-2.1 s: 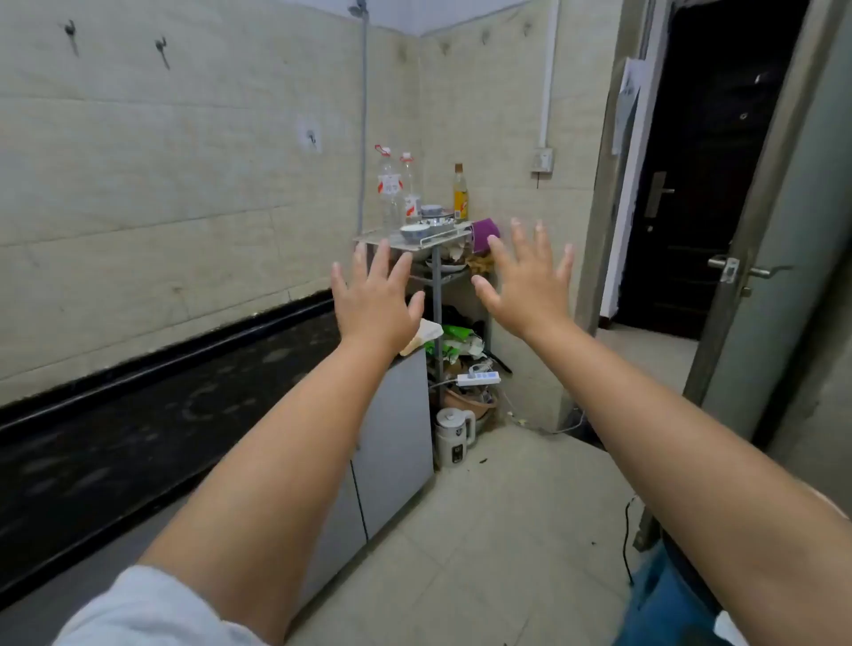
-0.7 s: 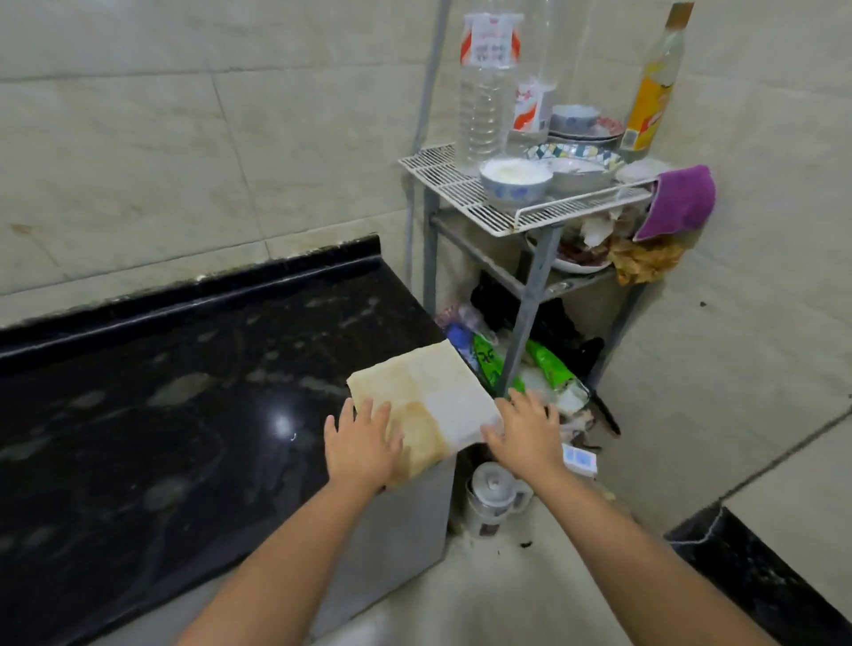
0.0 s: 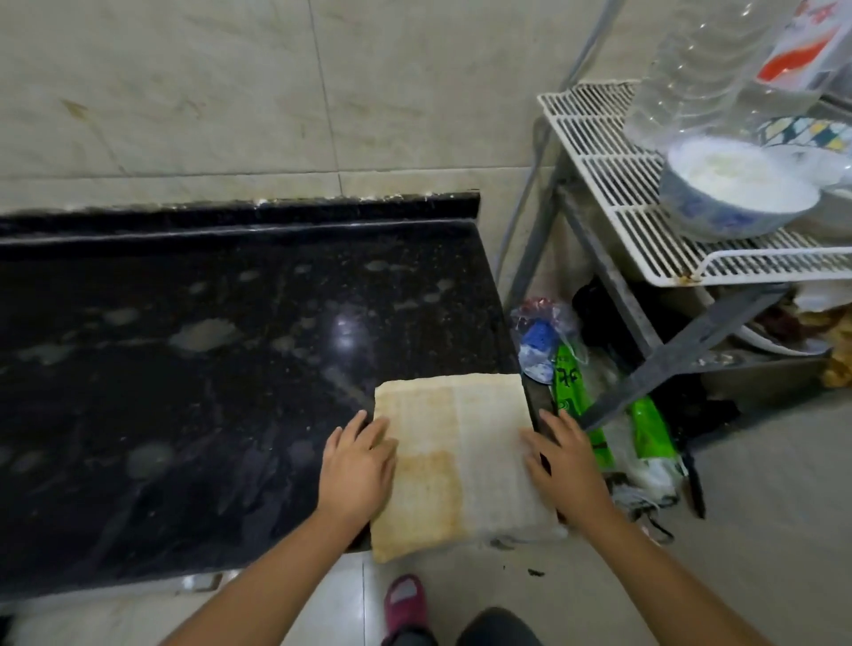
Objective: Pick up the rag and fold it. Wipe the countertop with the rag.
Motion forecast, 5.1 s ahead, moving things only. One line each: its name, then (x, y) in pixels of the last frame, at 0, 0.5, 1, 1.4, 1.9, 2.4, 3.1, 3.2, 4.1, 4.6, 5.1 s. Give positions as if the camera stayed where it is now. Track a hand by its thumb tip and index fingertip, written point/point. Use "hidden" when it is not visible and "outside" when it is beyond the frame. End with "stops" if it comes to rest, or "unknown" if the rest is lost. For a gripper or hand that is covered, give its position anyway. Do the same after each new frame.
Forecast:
stained cream rag: (457, 462) (458, 459) (466, 424) (404, 423) (452, 411) (449, 412) (491, 456) (479, 440) (495, 434) (503, 459) (430, 507)
left hand: (382, 491)/(387, 478) (391, 459)/(391, 469) (367, 405)/(361, 411) (342, 323)/(344, 315) (411, 422)/(403, 406) (429, 462)/(424, 446) (425, 413)/(426, 416) (410, 390)/(406, 378) (293, 522)/(271, 548) (287, 519)/(269, 542) (285, 521)/(258, 541)
right hand: (527, 459)/(525, 455) (525, 434)/(521, 447) (548, 391)/(538, 408) (484, 437)/(486, 445) (495, 419)/(492, 407) (487, 424)/(485, 413) (517, 398)/(525, 413) (508, 387)/(499, 388) (467, 427)/(478, 419) (481, 452)/(487, 432) (407, 509)/(415, 501)

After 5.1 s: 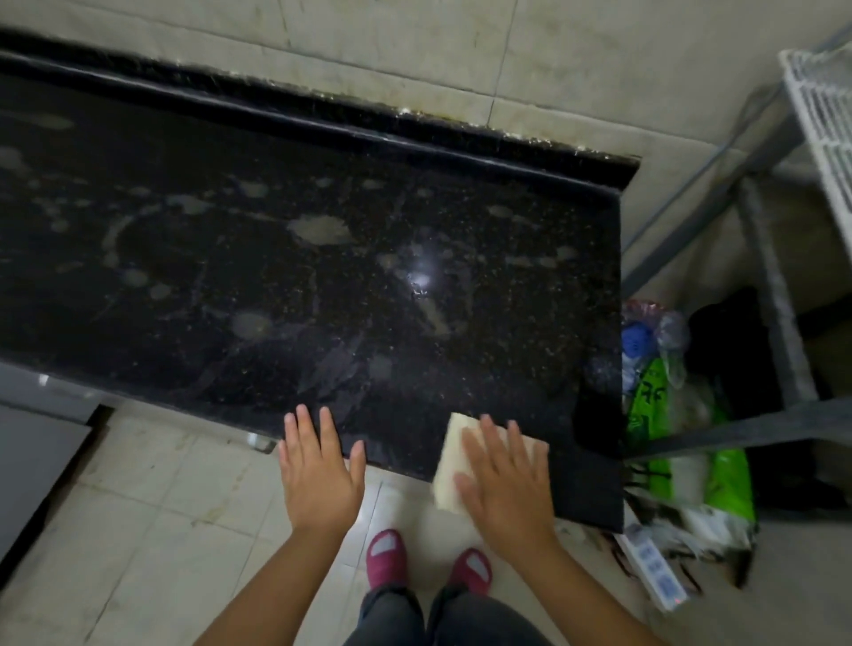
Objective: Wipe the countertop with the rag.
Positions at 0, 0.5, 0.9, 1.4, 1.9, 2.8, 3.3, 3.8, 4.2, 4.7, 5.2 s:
stained cream rag: (487, 466) (432, 355) (553, 455) (414, 434) (581, 357) (543, 252) (572, 302) (489, 327) (501, 272) (604, 302) (493, 218)
left hand: (355, 424)/(323, 431) (354, 424)/(328, 437) (328, 413)/(316, 421) (332, 416)/(311, 425) (439, 388)/(431, 385) (451, 358)/(425, 364) (448, 363)/(425, 360) (446, 373)/(424, 357) (450, 357)/(424, 361) (451, 371)/(424, 364) (467, 324)/(448, 322)
right hand: (466, 459)/(471, 454) (408, 346)/(421, 314) (527, 437)/(538, 426) (386, 430)/(398, 422) (564, 340)/(584, 321) (521, 246)/(535, 225) (553, 299)/(559, 275) (470, 332)/(447, 308) (480, 273)/(482, 250) (593, 295)/(600, 273) (478, 210)/(483, 191)

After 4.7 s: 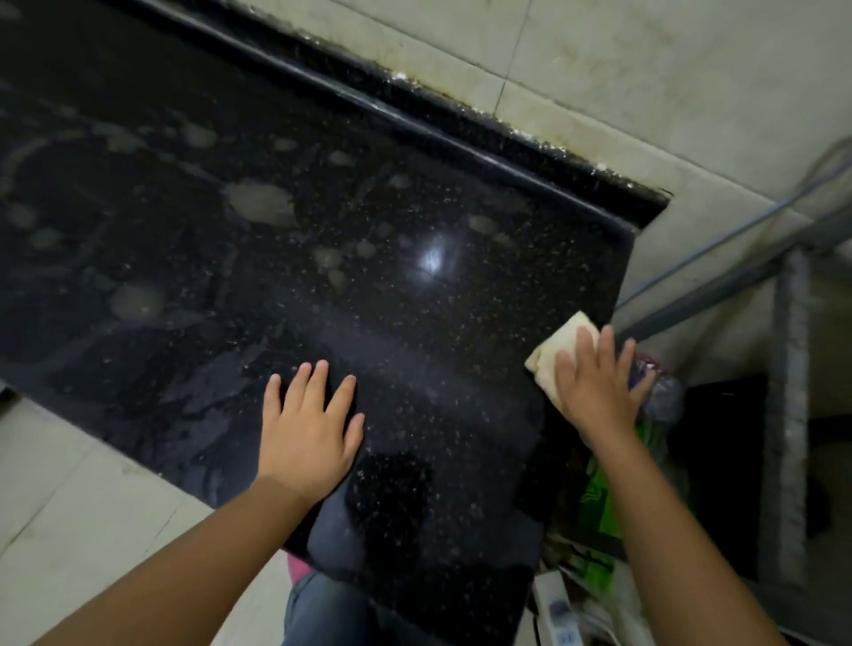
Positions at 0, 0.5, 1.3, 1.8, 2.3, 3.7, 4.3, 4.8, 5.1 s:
stained cream rag: (578, 364) (476, 230) (496, 199) (588, 280) (523, 241) (234, 447) (165, 357) (320, 388) (106, 313)
left hand: (356, 414)/(336, 393) (392, 360)/(382, 345) (392, 359)/(385, 342) (386, 371)/(382, 345) (385, 371)/(381, 346) (80, 426)/(102, 397) (44, 425)/(50, 366) (0, 327)/(25, 304) (4, 325)/(22, 301)
right hand: (565, 354)/(584, 327) (457, 217)/(471, 193) (473, 184)/(503, 171) (574, 269)/(600, 252) (498, 228)/(520, 208) (190, 451)/(235, 441) (99, 350)/(173, 307) (285, 354)/(344, 338) (44, 296)/(111, 260)

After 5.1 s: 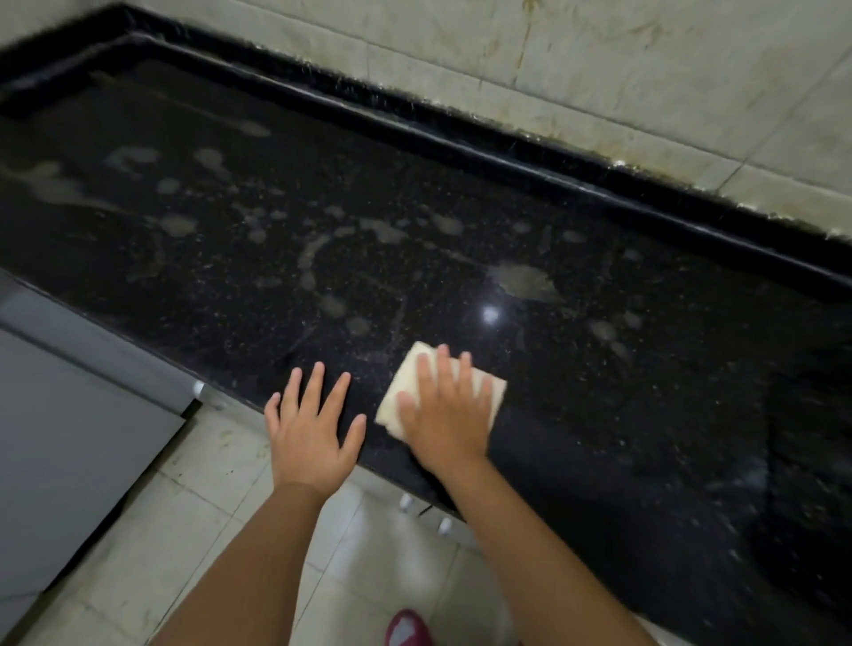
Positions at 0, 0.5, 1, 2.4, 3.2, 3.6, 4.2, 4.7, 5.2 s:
stained cream rag: (438, 397) (662, 431) (496, 488) (575, 336) (529, 315) (594, 278) (621, 366) (531, 341) (731, 313)
left hand: (358, 412)/(341, 387) (359, 412)/(341, 387) (361, 414)/(342, 394) (515, 381)/(490, 377) (519, 379)/(496, 363) (515, 388)/(494, 373) (515, 387)/(485, 370) (512, 393)/(466, 372) (507, 345)/(467, 331)
right hand: (400, 384)/(422, 345) (637, 405)/(665, 384) (477, 465)/(473, 460) (555, 329)/(550, 306) (506, 308)/(490, 283) (569, 272)/(564, 246) (604, 363)/(578, 354) (507, 341)/(489, 312) (707, 304)/(708, 280)

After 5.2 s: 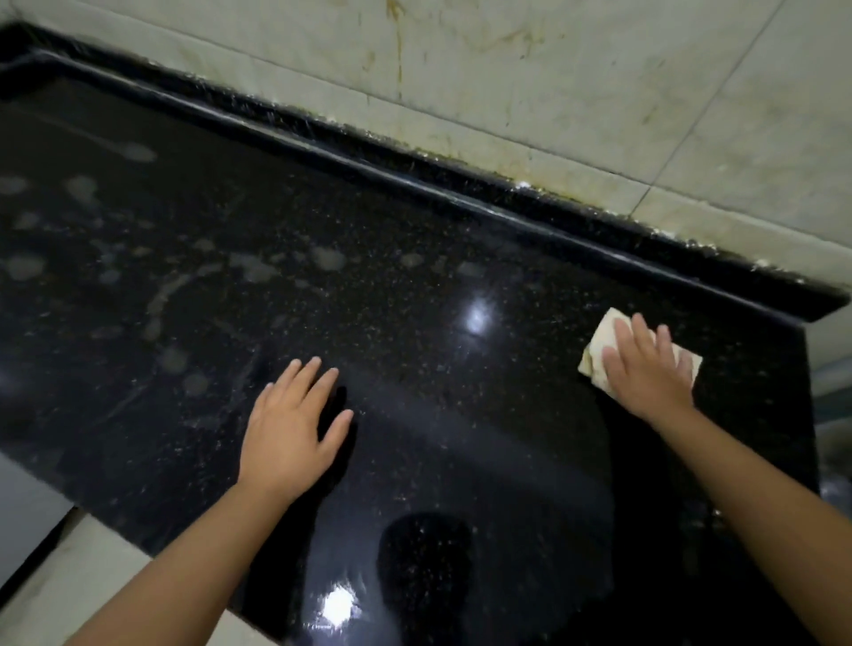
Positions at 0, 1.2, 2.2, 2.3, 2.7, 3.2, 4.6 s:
stained cream rag: (638, 358) (534, 254) (465, 296) (453, 338) (656, 364) (457, 358) (458, 380)
left hand: (349, 408)/(325, 384) (377, 342)/(368, 325) (378, 340)/(368, 315) (378, 340)/(369, 312) (378, 342)/(370, 309) (379, 338)/(373, 303) (79, 444)/(65, 414)
right hand: (609, 348)/(617, 318) (513, 234)/(548, 227) (439, 283)/(455, 257) (425, 326)/(438, 298) (635, 343)/(661, 326) (429, 340)/(443, 311) (427, 363)/(449, 332)

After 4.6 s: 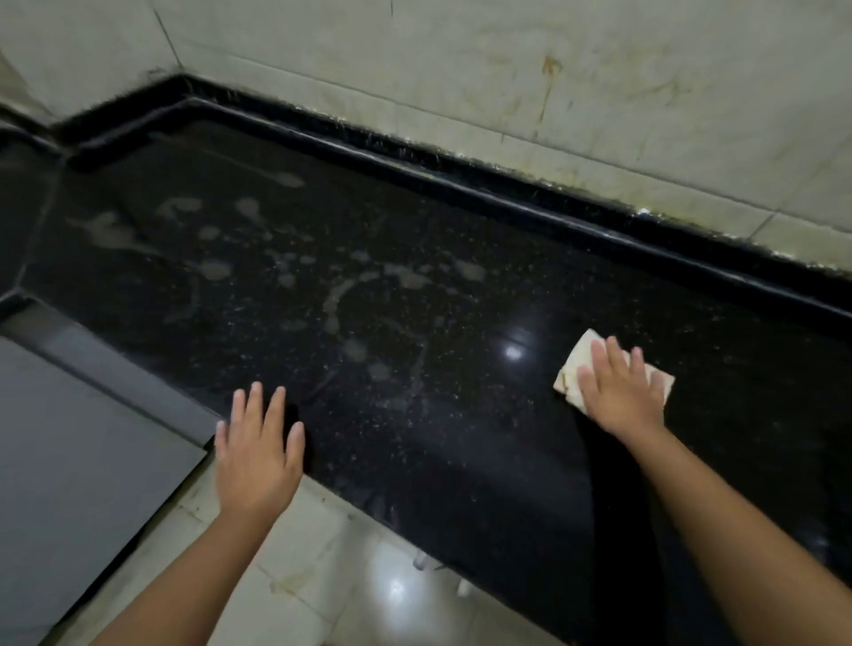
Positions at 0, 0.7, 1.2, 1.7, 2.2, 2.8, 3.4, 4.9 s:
stained cream rag: (611, 378) (513, 468) (307, 408) (466, 430) (377, 427) (302, 335) (319, 346) (541, 374)
left hand: (294, 419)/(274, 394) (269, 402)/(267, 395) (225, 370)/(234, 362) (225, 372)/(236, 359) (225, 372)/(236, 357) (225, 367)/(237, 352) (230, 369)/(242, 360) (323, 342)/(331, 336)
right hand: (585, 362)/(594, 337) (470, 451)/(502, 418) (270, 403)/(293, 402) (442, 401)/(479, 381) (338, 406)/(374, 408) (269, 325)/(283, 303) (284, 339)/(304, 320) (519, 350)/(555, 338)

